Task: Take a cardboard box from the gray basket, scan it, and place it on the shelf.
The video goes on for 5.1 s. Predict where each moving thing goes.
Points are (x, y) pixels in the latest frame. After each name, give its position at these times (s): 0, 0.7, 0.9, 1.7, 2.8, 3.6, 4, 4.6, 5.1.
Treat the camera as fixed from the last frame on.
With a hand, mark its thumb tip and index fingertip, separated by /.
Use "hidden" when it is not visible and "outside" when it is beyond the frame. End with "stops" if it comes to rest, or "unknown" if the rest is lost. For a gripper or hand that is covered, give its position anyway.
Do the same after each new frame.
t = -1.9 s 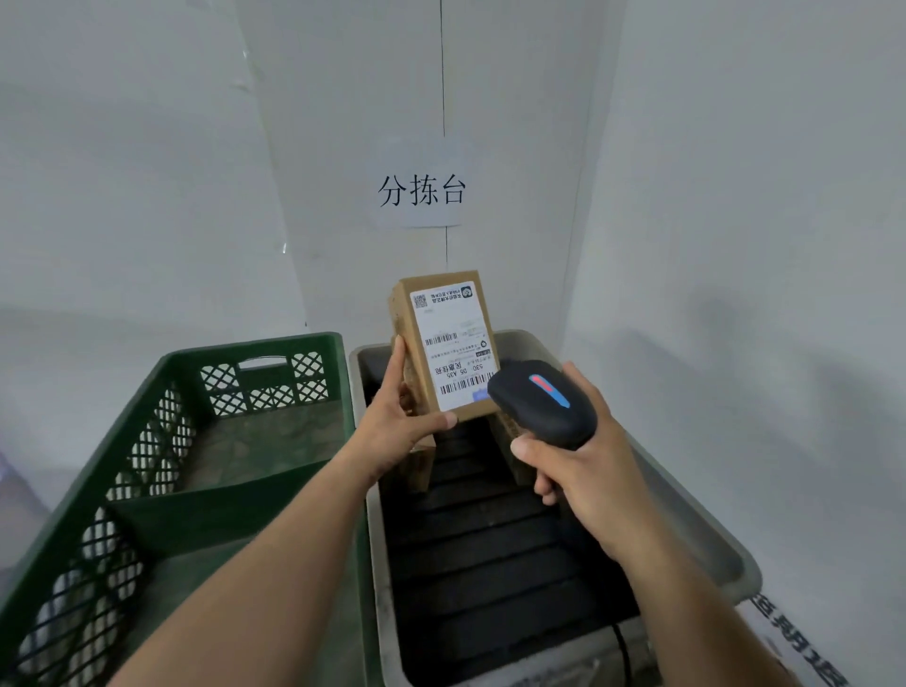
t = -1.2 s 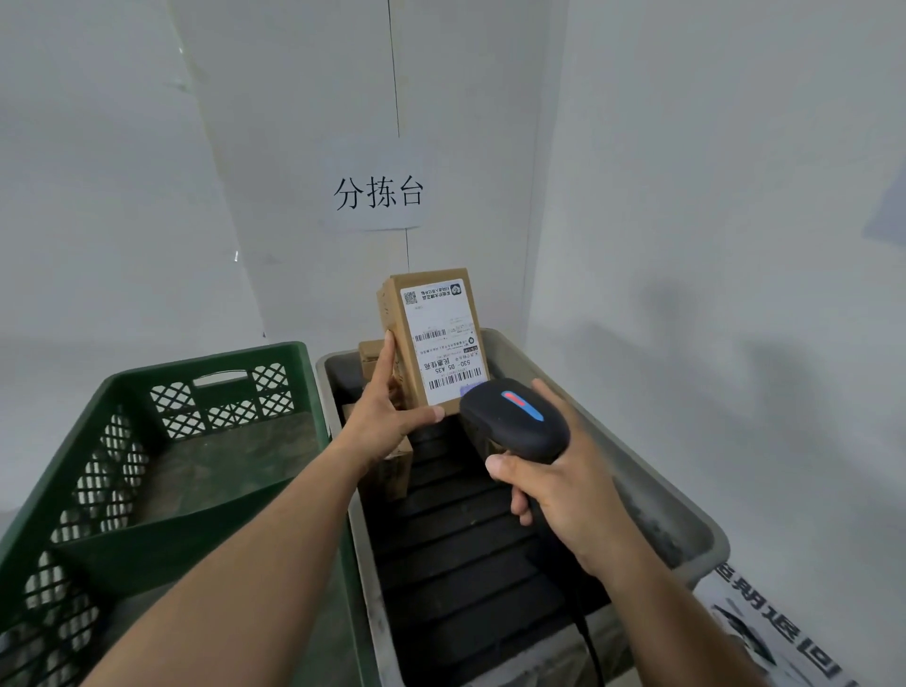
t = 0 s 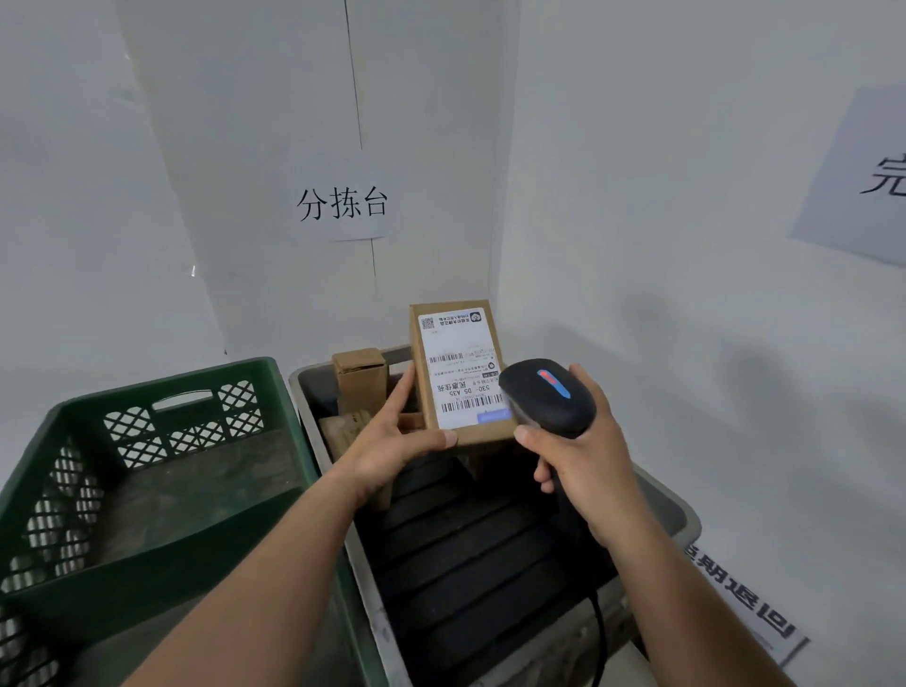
black barcode scanner: (548, 398) (715, 473) (812, 536) hidden hidden hidden hidden hidden hidden
cardboard box with white label: (462, 371) (612, 446) (702, 507) hidden hidden hidden hidden hidden hidden
left hand: (457, 436)/(419, 358) (589, 513)/(577, 437) (682, 600)/(655, 488) unknown
right hand: (519, 434)/(566, 360) (657, 513)/(757, 421) (752, 588)/(866, 482) unknown

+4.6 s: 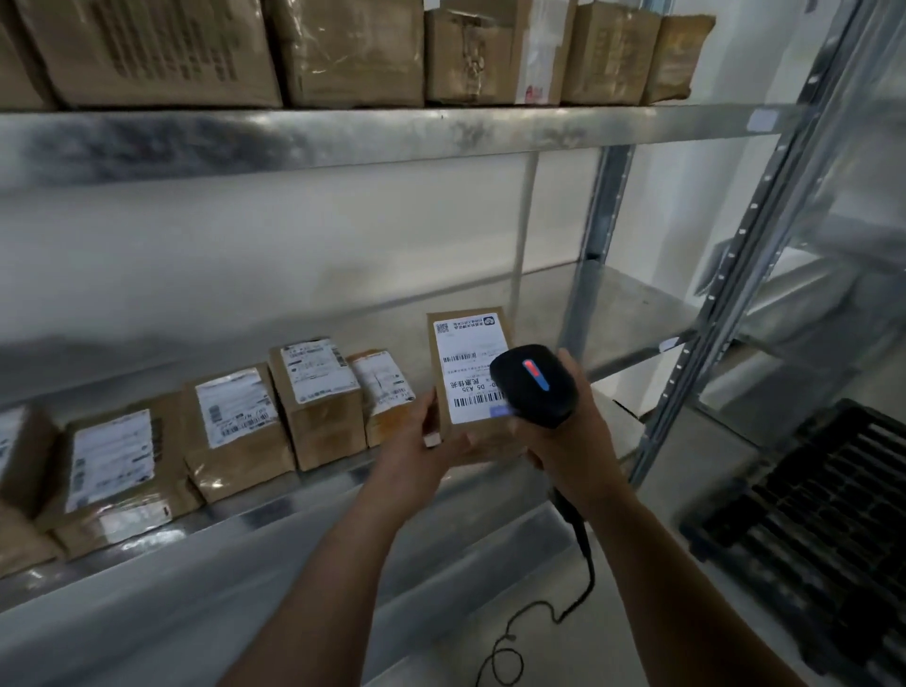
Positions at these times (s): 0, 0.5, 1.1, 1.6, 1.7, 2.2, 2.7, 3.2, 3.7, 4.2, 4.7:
black barcode scanner: (534, 385) (512, 364) (471, 349) (473, 331) (465, 338) (286, 479) outside hidden hidden hidden hidden
cardboard box with white label: (473, 380) (481, 367) (447, 357) (460, 369) (460, 369) (460, 369) hidden hidden hidden hidden hidden
left hand: (471, 433)/(461, 384) (484, 396)/(464, 378) (440, 389)/(428, 362) (434, 375)/(403, 342) (425, 382)/(383, 352) (221, 562)/(88, 560) unknown
right hand: (494, 416)/(527, 376) (497, 393)/(503, 358) (468, 376)/(479, 325) (467, 366)/(479, 297) (456, 374)/(469, 301) (274, 548)/(277, 408) outside unknown

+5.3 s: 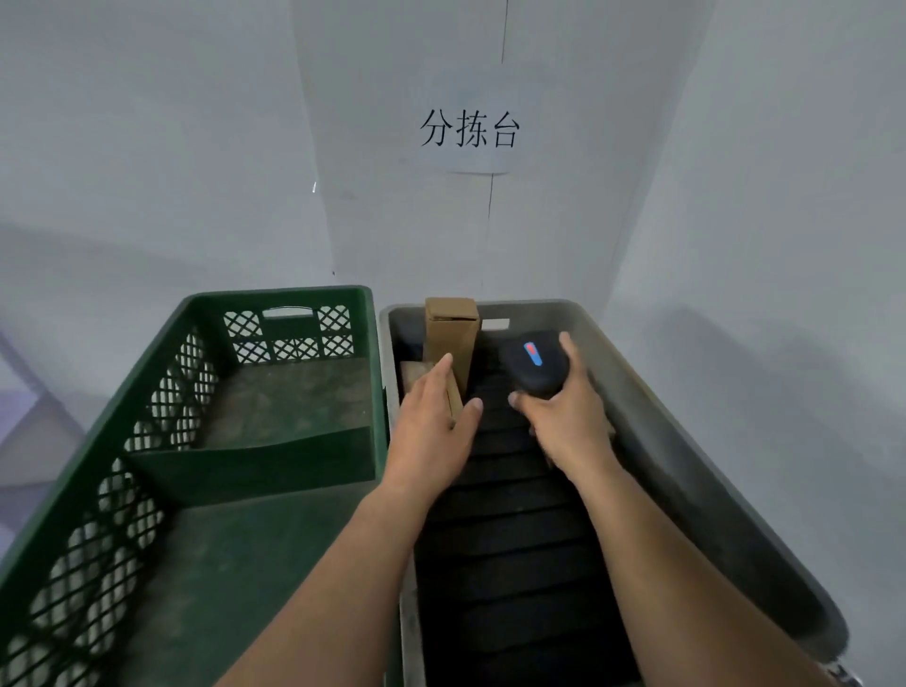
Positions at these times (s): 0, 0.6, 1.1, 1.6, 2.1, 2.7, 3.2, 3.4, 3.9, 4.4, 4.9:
black barcode scanner: (534, 364) (477, 388) (511, 412) (542, 406) (598, 374) (657, 469) outside outside outside hidden hidden
wide taped cardboard box: (419, 382) (419, 382) (457, 416) (481, 444) (528, 405) (520, 398) (487, 481) (501, 496) (514, 518) (567, 686) outside
left hand: (478, 397)/(447, 346) (442, 411)/(421, 385) (483, 423)/(447, 413) (500, 446)/(435, 426) (531, 451)/(492, 398) (526, 518)/(458, 388) outside/(409, 498) outside/(410, 515) outside/(411, 532) outside unknown
right hand: (506, 398)/(560, 332) (466, 410)/(490, 369) (503, 440)/(514, 393) (526, 433)/(538, 397) (574, 408)/(597, 356) (614, 525)/(683, 406) outside outside outside unknown

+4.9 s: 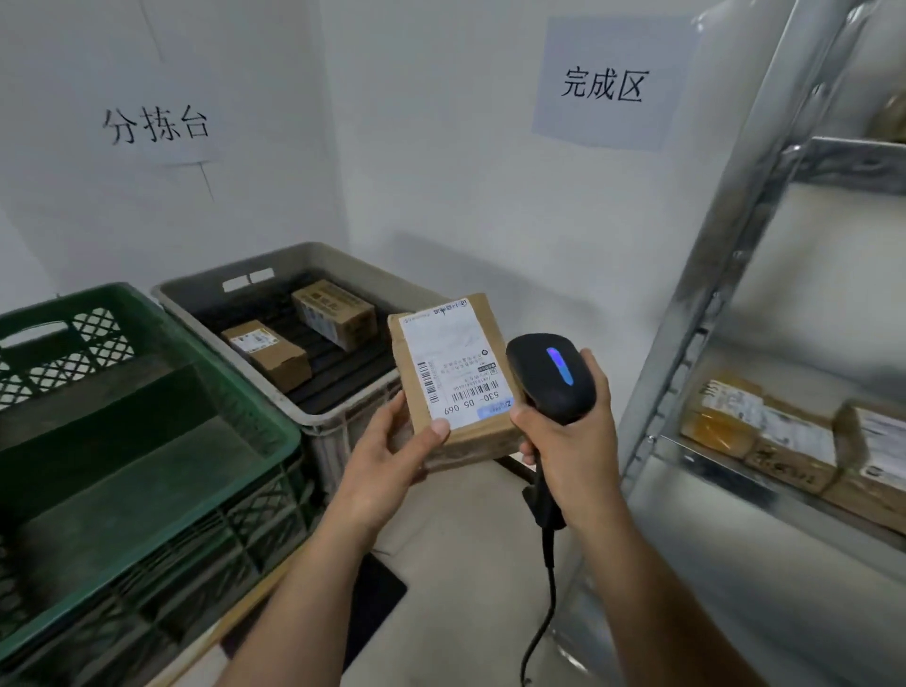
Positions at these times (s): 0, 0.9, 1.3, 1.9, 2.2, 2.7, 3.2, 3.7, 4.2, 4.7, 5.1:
black barcode scanner: (552, 378) outside hidden hidden hidden hidden hidden hidden hidden hidden hidden
wide taped cardboard box: (456, 378) outside hidden hidden hidden hidden hidden hidden hidden hidden hidden
left hand: (453, 420)/(420, 388) outside unknown
right hand: (509, 408)/(574, 345) outside unknown

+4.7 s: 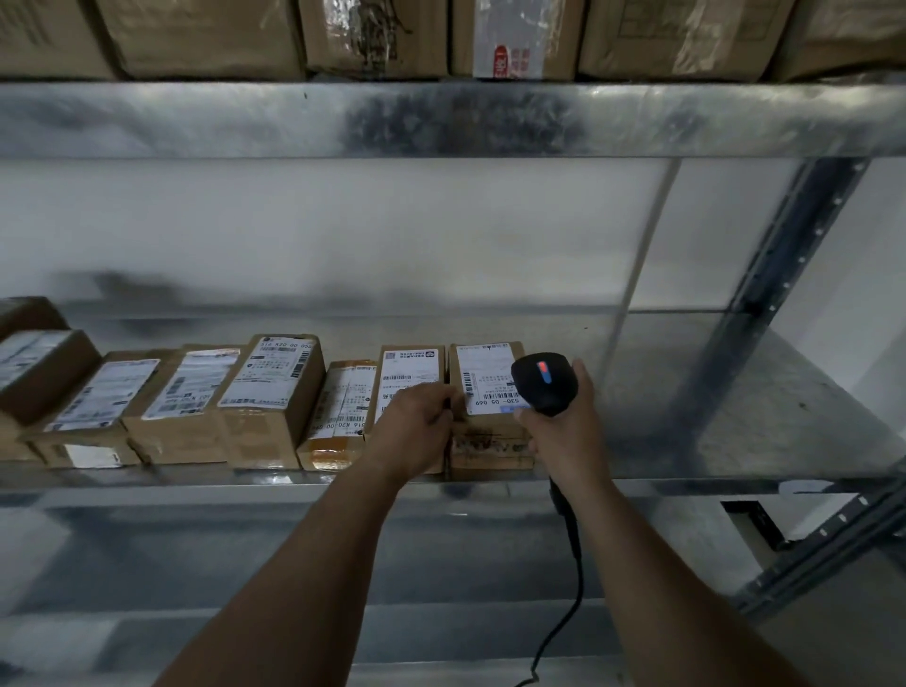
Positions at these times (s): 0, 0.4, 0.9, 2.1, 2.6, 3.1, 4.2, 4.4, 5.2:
black barcode scanner: (545, 384) (447, 384) (90, 448) outside outside outside outside outside outside
left hand: (446, 404)/(464, 395) (359, 412)/(346, 376) outside outside outside outside outside outside outside
right hand: (506, 412)/(554, 363) (409, 420)/(470, 342) (41, 506)/(115, 381) outside outside outside outside outside outside

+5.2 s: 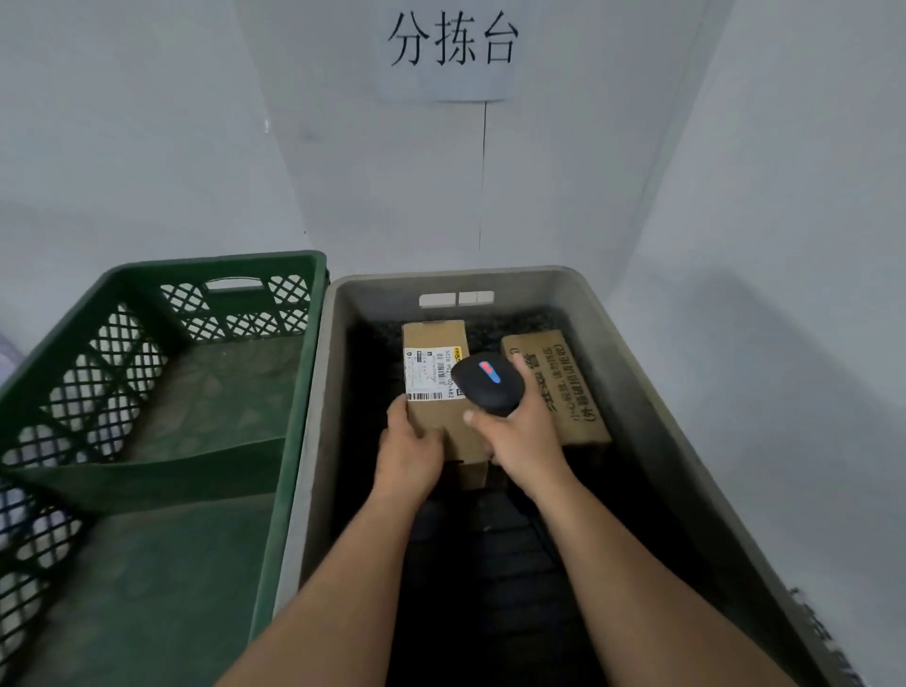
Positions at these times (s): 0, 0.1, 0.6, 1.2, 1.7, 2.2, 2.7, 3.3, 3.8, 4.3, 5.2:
black barcode scanner: (488, 382) (499, 377) (578, 458) outside hidden hidden hidden hidden hidden hidden hidden
narrow cardboard box with yellow-marked label: (443, 397) (447, 391) (485, 417) outside outside outside outside hidden hidden hidden hidden
left hand: (436, 428)/(413, 392) (443, 421)/(415, 380) (470, 544)/(422, 405) outside unknown
right hand: (456, 418)/(508, 353) (463, 414)/(521, 342) (525, 516)/(636, 389) unknown

